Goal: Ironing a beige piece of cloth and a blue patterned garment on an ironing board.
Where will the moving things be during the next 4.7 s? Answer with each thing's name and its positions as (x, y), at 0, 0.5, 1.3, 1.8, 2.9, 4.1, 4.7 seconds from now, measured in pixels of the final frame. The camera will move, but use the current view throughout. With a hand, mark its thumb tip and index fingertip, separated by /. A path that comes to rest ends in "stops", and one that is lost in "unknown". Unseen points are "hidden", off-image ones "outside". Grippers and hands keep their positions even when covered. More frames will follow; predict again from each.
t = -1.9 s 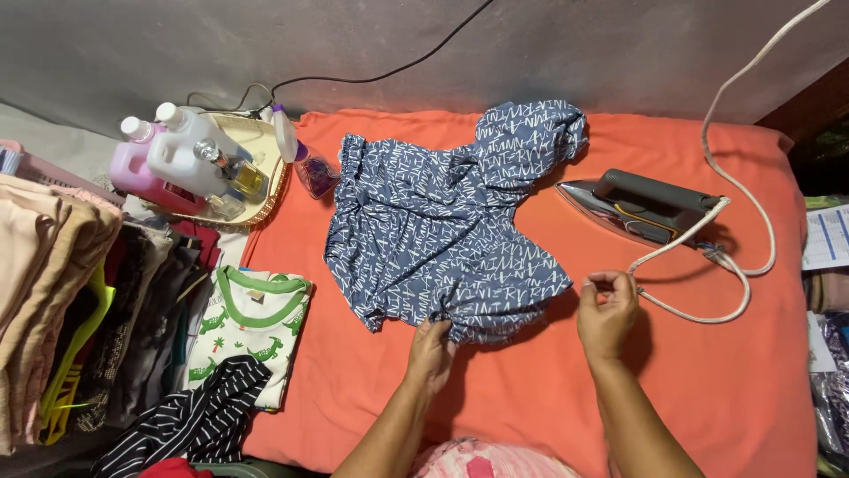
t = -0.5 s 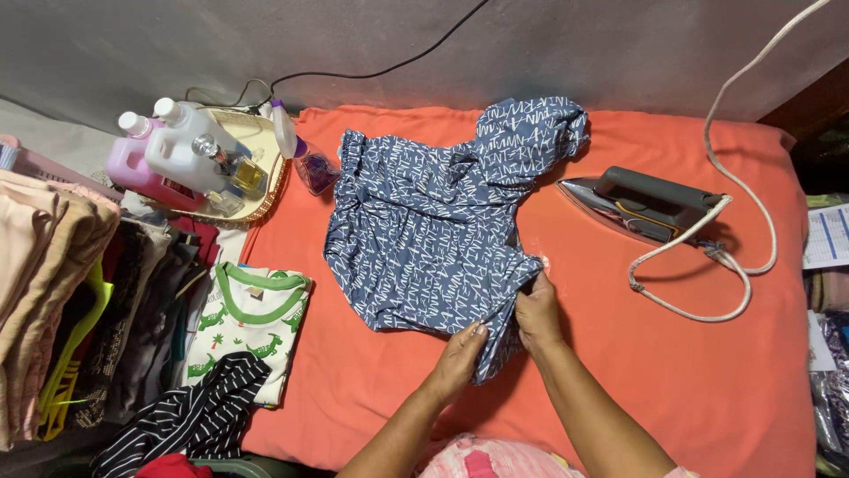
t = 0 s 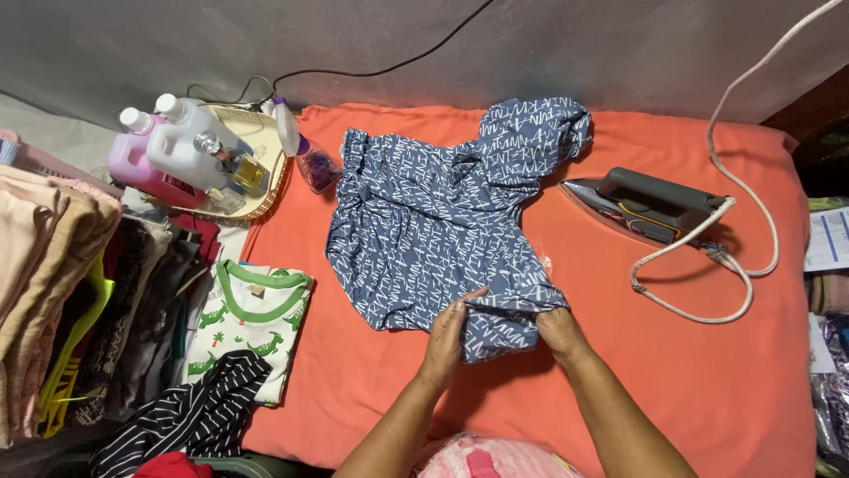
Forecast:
blue patterned pants: (438, 236) (455, 233) (460, 281) (468, 289) (476, 260) (463, 254) (454, 244)
left hand: (463, 303)/(489, 292) (466, 327)/(466, 311) (433, 341)/(423, 331) (366, 291)/(344, 276) (359, 199)/(359, 190) (402, 208)/(399, 191) (379, 209)/(353, 213)
right hand: (530, 292)/(519, 284) (771, 321)/(797, 333) (610, 323)/(602, 316) (592, 305)/(580, 295) (530, 123)/(537, 109) (411, 196)/(407, 185) (396, 165)/(398, 133)

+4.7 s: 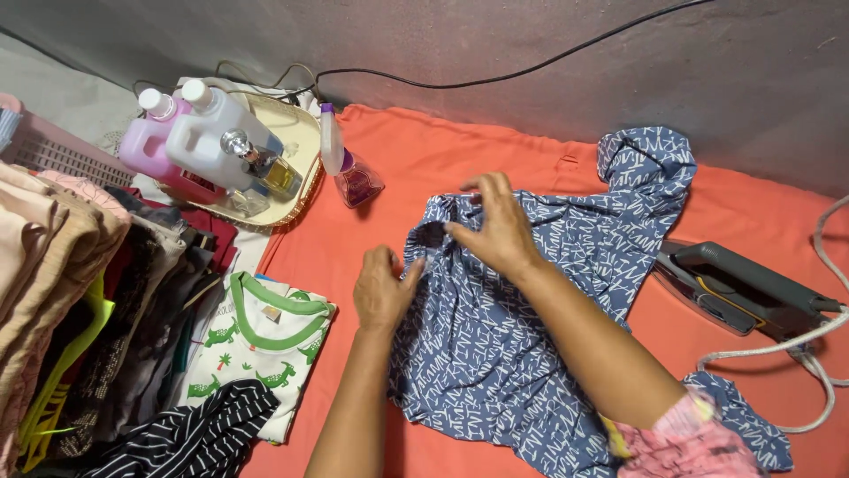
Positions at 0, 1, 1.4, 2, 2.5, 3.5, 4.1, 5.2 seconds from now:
blue patterned pants: (515, 332) (535, 351) (534, 344) (523, 325) (517, 327) (530, 332) (537, 334) (526, 338)
left hand: (424, 264)/(392, 264) (381, 367)/(369, 340) (443, 279)/(423, 271) (414, 287)/(388, 271) (365, 295)/(369, 295) (413, 360)/(426, 340) (376, 334)/(374, 333) (384, 339)/(370, 321)
right hand: (459, 226)/(468, 190) (647, 420)/(660, 405) (583, 276)/(587, 256) (611, 258)/(618, 245) (573, 365)/(590, 343) (599, 358)/(613, 348) (627, 353)/(628, 347) (460, 274)/(458, 270)

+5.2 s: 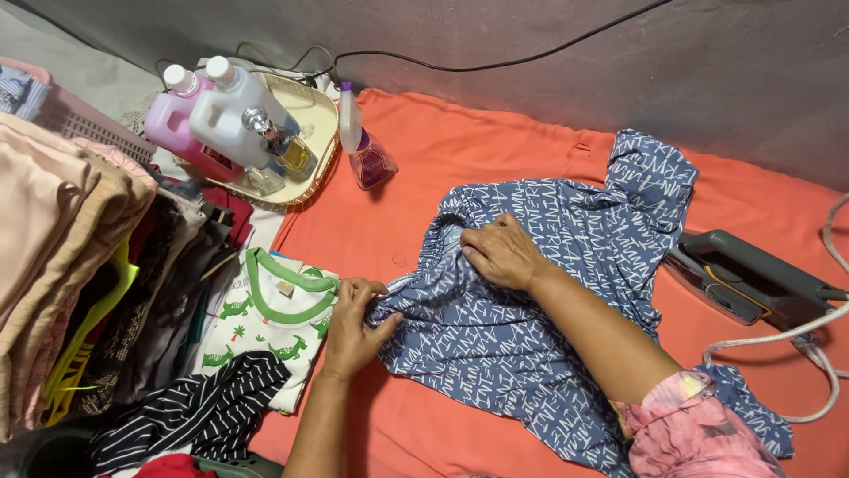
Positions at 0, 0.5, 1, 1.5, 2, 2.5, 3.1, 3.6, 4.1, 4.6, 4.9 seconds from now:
blue patterned pants: (531, 312) (528, 310) (535, 308) (524, 302) (517, 298) (504, 289) (492, 282) (505, 238) (502, 291) (531, 305) (531, 299)
purple spray bottle: (363, 145) (363, 145) (363, 145) (363, 145) (363, 145) (363, 145) (363, 145) (361, 135) (506, 245) (611, 432) (618, 452)
left hand: (393, 310)/(380, 291) (383, 318)/(382, 287) (399, 338)/(405, 330) (402, 324)/(394, 332) (410, 316)/(396, 328) (383, 295)/(361, 286) (381, 300)/(369, 297) (372, 303)/(363, 308) (388, 302)/(373, 303) (488, 420)/(492, 405) (484, 396)/(492, 388)
right hand: (468, 250)/(466, 247) (484, 210)/(477, 213) (498, 178)/(490, 184) (474, 202)/(485, 194) (479, 181)/(484, 177) (480, 183)/(479, 162) (427, 179)/(428, 164) (339, 153)/(362, 90) (464, 233)/(474, 188) (591, 408)/(605, 385) (601, 435)/(614, 411)

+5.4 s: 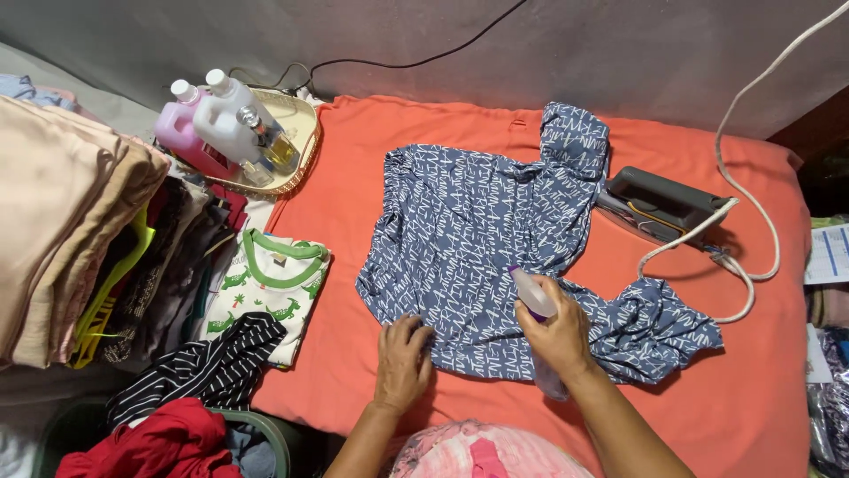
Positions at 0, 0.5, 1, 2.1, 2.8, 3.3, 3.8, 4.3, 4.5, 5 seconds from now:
blue patterned pants: (488, 263) (499, 261) (505, 274) (489, 277) (486, 251) (484, 254) (490, 248) (490, 254) (487, 247) (488, 259)
purple spray bottle: (541, 325) (624, 366) (663, 383) (560, 292) (571, 186) (520, 249) (497, 318) (581, 374) (559, 387) (522, 374)
left hand: (432, 358)/(435, 331) (425, 355)/(431, 327) (418, 340)/(424, 326) (409, 212)/(401, 214) (403, 187)/(401, 187) (392, 201)/(379, 187) (412, 262)/(395, 251) (393, 270)/(384, 243) (444, 334)/(441, 315) (439, 344)/(442, 332)
right hand: (518, 303)/(530, 282) (598, 357)/(599, 324) (645, 376)/(641, 351) (537, 250)/(557, 233) (544, 151)/(562, 129) (483, 218)/(498, 201) (462, 292)/(472, 277) (547, 335)/(565, 323) (525, 358)/(539, 343) (490, 348)/(500, 331)

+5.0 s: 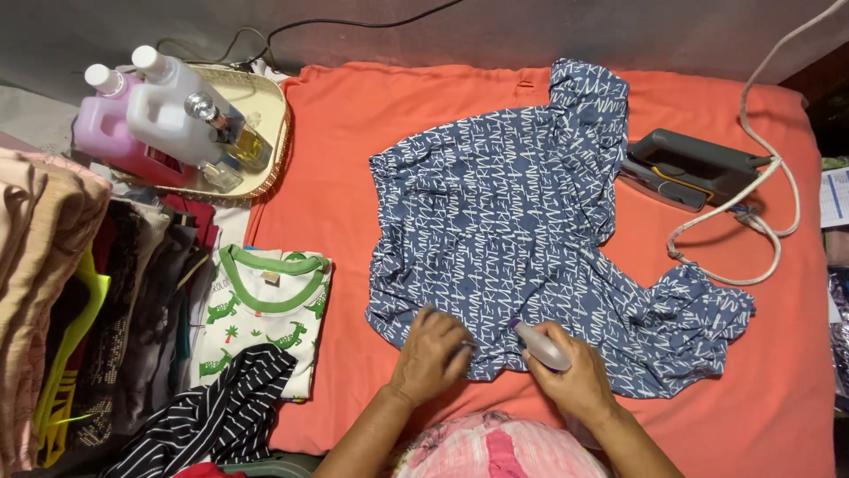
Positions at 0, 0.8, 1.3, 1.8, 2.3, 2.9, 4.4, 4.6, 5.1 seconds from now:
blue patterned pants: (507, 250) (497, 241) (499, 243) (495, 241) (498, 245) (498, 244) (500, 228) stops
purple spray bottle: (554, 369) (614, 274) (579, 329) (661, 425) (631, 369) (555, 273) (452, 233) (343, 173) (295, 159)
left hand: (465, 354)/(465, 340) (401, 260)/(378, 254) (407, 264)/(377, 257) (385, 258)/(363, 252) (382, 253)/(366, 256) (384, 253)/(366, 254) (375, 253)/(364, 252) stops
right hand: (524, 352)/(532, 331) (597, 235)/(616, 222) (548, 294)/(563, 279) (635, 385)/(655, 375) (608, 331)/(630, 320) (526, 240)/(549, 226) (418, 228)/(430, 191) (317, 179)/(327, 129) (272, 179)/(292, 100)

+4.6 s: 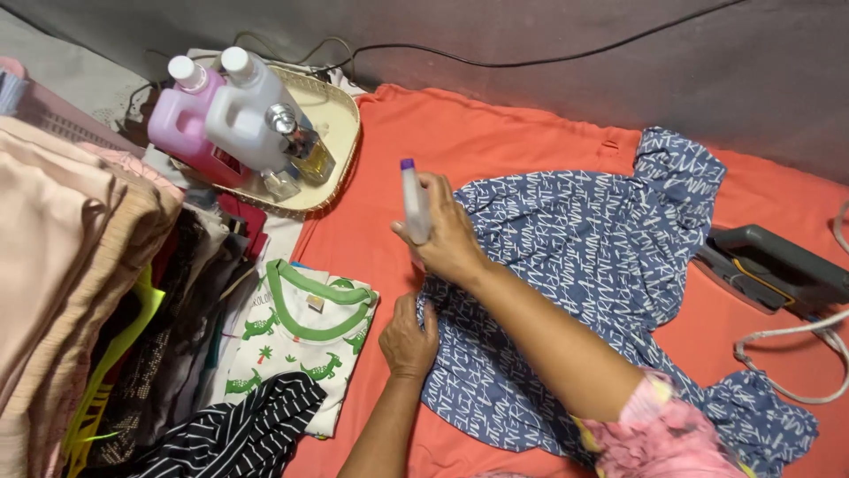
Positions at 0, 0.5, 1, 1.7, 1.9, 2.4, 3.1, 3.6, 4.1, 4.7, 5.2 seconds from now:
purple spray bottle: (418, 223) (368, 196) (369, 208) stops
dark gray clothes iron: (772, 271) (772, 271) (772, 271) (795, 324) (727, 299) (590, 271) (585, 215) (560, 209) (536, 203) (499, 202) (577, 216)
left hand: (429, 304)/(417, 299) (426, 303)/(414, 296) (427, 288)/(416, 288) (431, 238)/(413, 238) (441, 245)/(423, 233) (437, 256)/(442, 231) (435, 254)/(438, 227) (432, 254)/(436, 225) (443, 246)/(432, 225) stops
right hand: (395, 229)/(416, 180) (343, 216)/(382, 140) (755, 239)/(777, 220) (803, 305)/(847, 320) (730, 290)/(775, 288) (553, 261)/(580, 249) (557, 200)/(592, 195) (533, 192)/(567, 185) (508, 189)/(539, 179) (465, 197)/(493, 182) (547, 206)/(577, 194)

